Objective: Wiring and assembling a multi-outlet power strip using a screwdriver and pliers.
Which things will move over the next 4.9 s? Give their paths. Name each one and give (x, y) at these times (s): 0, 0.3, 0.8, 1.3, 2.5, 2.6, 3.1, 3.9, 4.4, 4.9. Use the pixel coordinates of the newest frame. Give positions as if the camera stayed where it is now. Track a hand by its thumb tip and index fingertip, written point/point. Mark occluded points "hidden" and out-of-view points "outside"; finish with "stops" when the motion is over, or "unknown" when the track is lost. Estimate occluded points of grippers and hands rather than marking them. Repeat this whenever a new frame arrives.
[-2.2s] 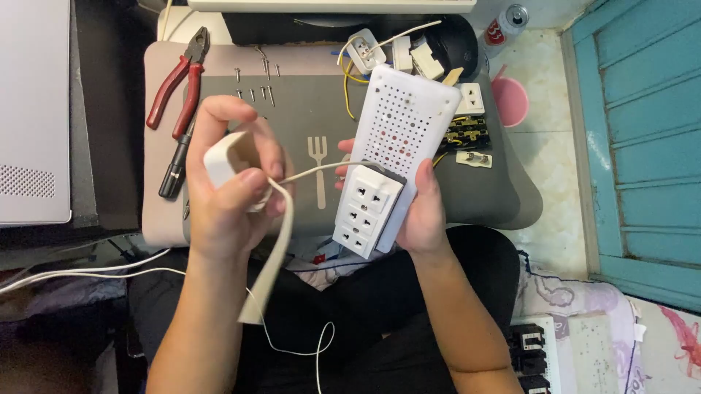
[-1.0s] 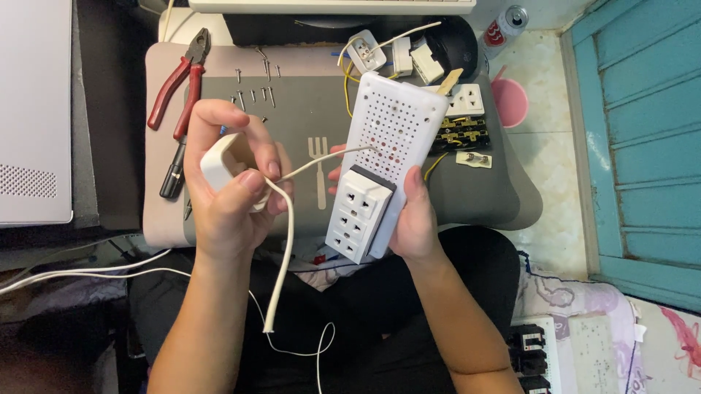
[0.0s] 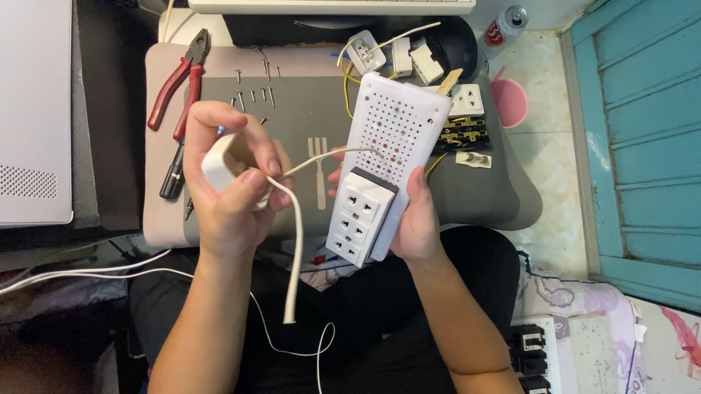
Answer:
white perforated panel with triple outlet: (387, 165) (401, 159) (408, 157) (409, 156) (375, 167) (376, 167) (366, 181) (369, 192) stops
white rocker switch with white wires: (229, 164) (261, 161) (264, 164) (261, 168) (313, 172) (314, 173) (336, 182) (368, 179) stops
left hand: (262, 169)/(240, 132) (305, 159)/(277, 133) (301, 139)/(271, 137) (290, 136)/(265, 137) (334, 172)/(315, 147) (334, 176)/(318, 147) (362, 208)/(330, 158) (357, 193)/(362, 151) (362, 194)/(360, 148) (362, 197)/(360, 154)
right hand: (418, 171)/(355, 139) (441, 166)/(374, 129) (441, 168)/(391, 121) (440, 172)/(394, 123) (412, 186)/(398, 124) (408, 185)/(414, 119) (391, 211)/(368, 163) (369, 203)/(372, 153) (370, 193)/(381, 141) (371, 195)/(381, 145)

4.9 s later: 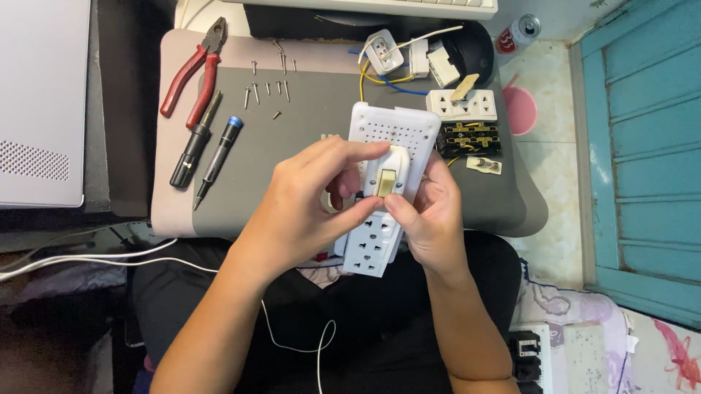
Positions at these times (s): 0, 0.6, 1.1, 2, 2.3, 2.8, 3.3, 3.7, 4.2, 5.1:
white perforated panel with triple outlet: (387, 187) (387, 189) (388, 192) (407, 176) (408, 178) (400, 183) (391, 183) (394, 184) (397, 182) (402, 177)
white rocker switch with white wires: (388, 175) (389, 177) (391, 181) (412, 163) (412, 166) (405, 171) (398, 170) (402, 167) (403, 165) (408, 163)
black-handled screwdriver: (195, 146) (195, 146) (195, 146) (195, 146) (195, 146) (195, 146) (195, 146) (195, 146) (195, 146) (201, 130)
small silver screw: (246, 98) (246, 98) (246, 98) hidden hidden hidden hidden hidden hidden (394, 169)
left hand: (382, 195)/(385, 152) (379, 195)/(388, 156) (382, 205)/(386, 165) (239, 103)/(246, 85) (249, 104)/(249, 83) (248, 91)/(255, 78) (371, 182)/(381, 173) (375, 191)/(385, 179) (371, 170)/(380, 166) (205, 137)/(184, 132)
right hand: (389, 194)/(400, 144) (387, 192)/(401, 139) (388, 198)/(402, 141) (406, 181)/(434, 129) (406, 184)/(431, 133) (404, 190)/(421, 137) (396, 188)/(413, 133) (398, 187)/(415, 136) (399, 181)/(420, 136) (403, 177)/(425, 134)

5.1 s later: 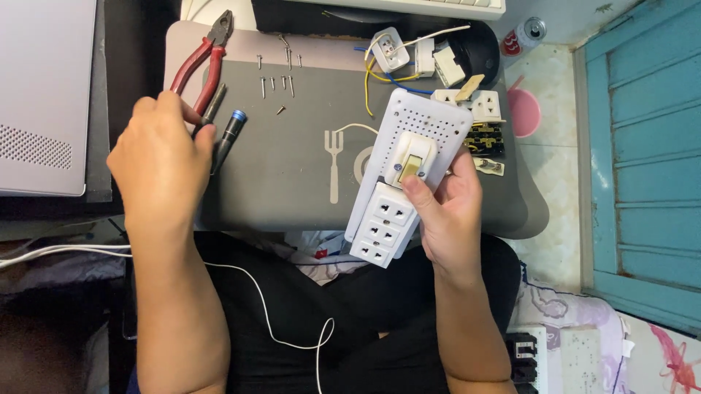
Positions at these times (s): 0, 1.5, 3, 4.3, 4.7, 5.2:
white perforated panel with triple outlet: (406, 175) (448, 170) (458, 170) (459, 167) (461, 167) (383, 204)
white rocker switch with white wires: (413, 161) (441, 163) (446, 169) (448, 163) (451, 164) (389, 193)
black-handled screwdriver: (205, 123) (372, 175) (384, 198) (386, 191) (391, 189) (375, 171)
small silver screw: (398, 167) (425, 168) hidden hidden hidden hidden
left hand: (208, 130)/(187, 124) (338, 184)/(344, 179) (364, 213)/(372, 186) (358, 206)/(377, 178) (361, 209)/(381, 188) (374, 193)/(374, 172)
right hand: (407, 175)/(430, 133) (426, 183)/(478, 138) (424, 192)/(493, 161) (424, 184)/(488, 154) (427, 183)/(490, 151) (387, 216)/(395, 151)

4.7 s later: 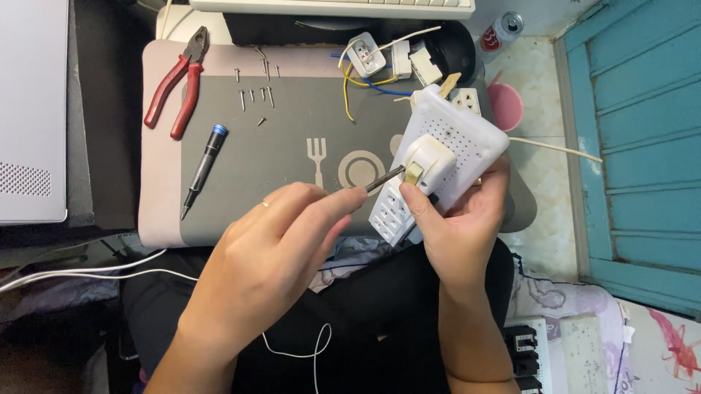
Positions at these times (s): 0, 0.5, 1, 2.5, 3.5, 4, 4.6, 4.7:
white perforated panel with triple outlet: (438, 166) (364, 208) (365, 207) (378, 179) (369, 191) (372, 192) (395, 188) (412, 185)
white rocker switch with white wires: (428, 164) (370, 196) (369, 196) (392, 156) (367, 174) (367, 172) (380, 178) (399, 173)
black-handled screwdriver: (356, 196) (345, 178) (341, 169) (237, 96) (333, 215) (363, 218) (360, 215) (359, 204)
small silver screw: (242, 100) (242, 100) (242, 100) hidden (366, 195) (376, 197) (385, 198) (389, 196)
left hand: (337, 216)/(354, 194) (351, 198)/(350, 178) (348, 192)/(355, 170) (240, 110)/(224, 113) (361, 185)/(359, 195) (367, 191)/(368, 191) (367, 195)/(375, 195) (373, 209)/(362, 181)
right hand: (406, 185)/(465, 149) (367, 220)/(374, 155) (373, 222)/(379, 153) (397, 176)/(402, 134) (365, 198)/(386, 144) (358, 194)/(387, 138) (378, 208)/(418, 158) (393, 207)/(443, 157)

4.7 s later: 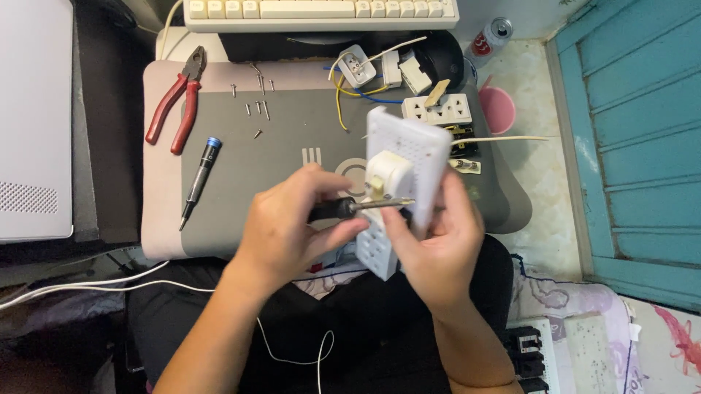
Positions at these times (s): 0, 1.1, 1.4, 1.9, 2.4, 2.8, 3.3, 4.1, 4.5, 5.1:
white perforated panel with triple outlet: (401, 188) (435, 165) (434, 165) (432, 164) (430, 165) (429, 164) (425, 162) (424, 162) (419, 165) (437, 163)
white rocker switch with white wires: (388, 177) (412, 160) (413, 159) (410, 161) (410, 160) (408, 161) (407, 163) (407, 164) (404, 165) (420, 158)
black-handled screwdriver: (348, 208) (355, 196) (349, 199) (348, 199) (346, 199) (347, 200) (346, 202) (350, 201) (350, 199) (257, 169)
small silver screw: (374, 199) (408, 178) (408, 178) (405, 178) (405, 178) (404, 179) (402, 181) (401, 181) (398, 182) hidden
left hand: (363, 213)/(349, 186) (338, 199)/(353, 193) (350, 212)/(342, 194) (342, 207)/(347, 189) (342, 204)/(346, 181) (345, 208)/(347, 193) (345, 197)/(354, 199) (354, 197)/(357, 207) (351, 190)/(354, 204) (269, 152)/(273, 141)
right hand: (384, 210)/(429, 160) (411, 185)/(459, 146) (413, 183)/(458, 146) (410, 182)/(455, 146) (410, 181)/(452, 145) (410, 181)/(452, 145) (412, 180)/(445, 145) (412, 181)/(440, 141) (409, 182)/(438, 141) (419, 181)/(468, 140)

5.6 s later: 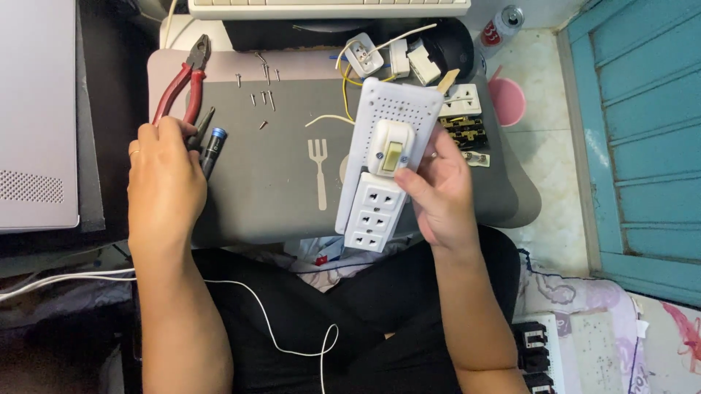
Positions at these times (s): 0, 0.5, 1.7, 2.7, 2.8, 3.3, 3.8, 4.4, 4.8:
white perforated panel with triple outlet: (388, 162) (363, 170) (343, 165) (515, 153) (532, 155) (549, 163) (518, 160) (418, 201) (378, 212)
white rocker switch with white wires: (391, 149) (363, 157) (342, 143) (557, 124) (577, 127) (587, 131) (554, 125) (418, 181) (376, 195)
black-handled screwdriver: (197, 137) (198, 167) stops
white breaker with blue wires: (424, 63) (424, 63) (424, 63) (424, 63) (424, 63) (424, 55) (424, 43) (261, 141) (203, 194)
left hand: (186, 157)/(187, 138) (366, 228)/(343, 139) (341, 196)/(328, 136) (409, 114)/(421, 105) (429, 100)/(434, 89) (406, 71)/(419, 69) (411, 66)/(411, 37) (277, 145)/(260, 115) (251, 188)/(218, 152)
right hand: (395, 171)/(414, 117) (369, 180)/(398, 131) (503, 121)/(508, 103) (564, 156)/(523, 140) (567, 191)/(520, 166) (634, 120)/(566, 98) (608, 123)/(612, 123) (419, 175)/(447, 107) (371, 190)/(403, 122)

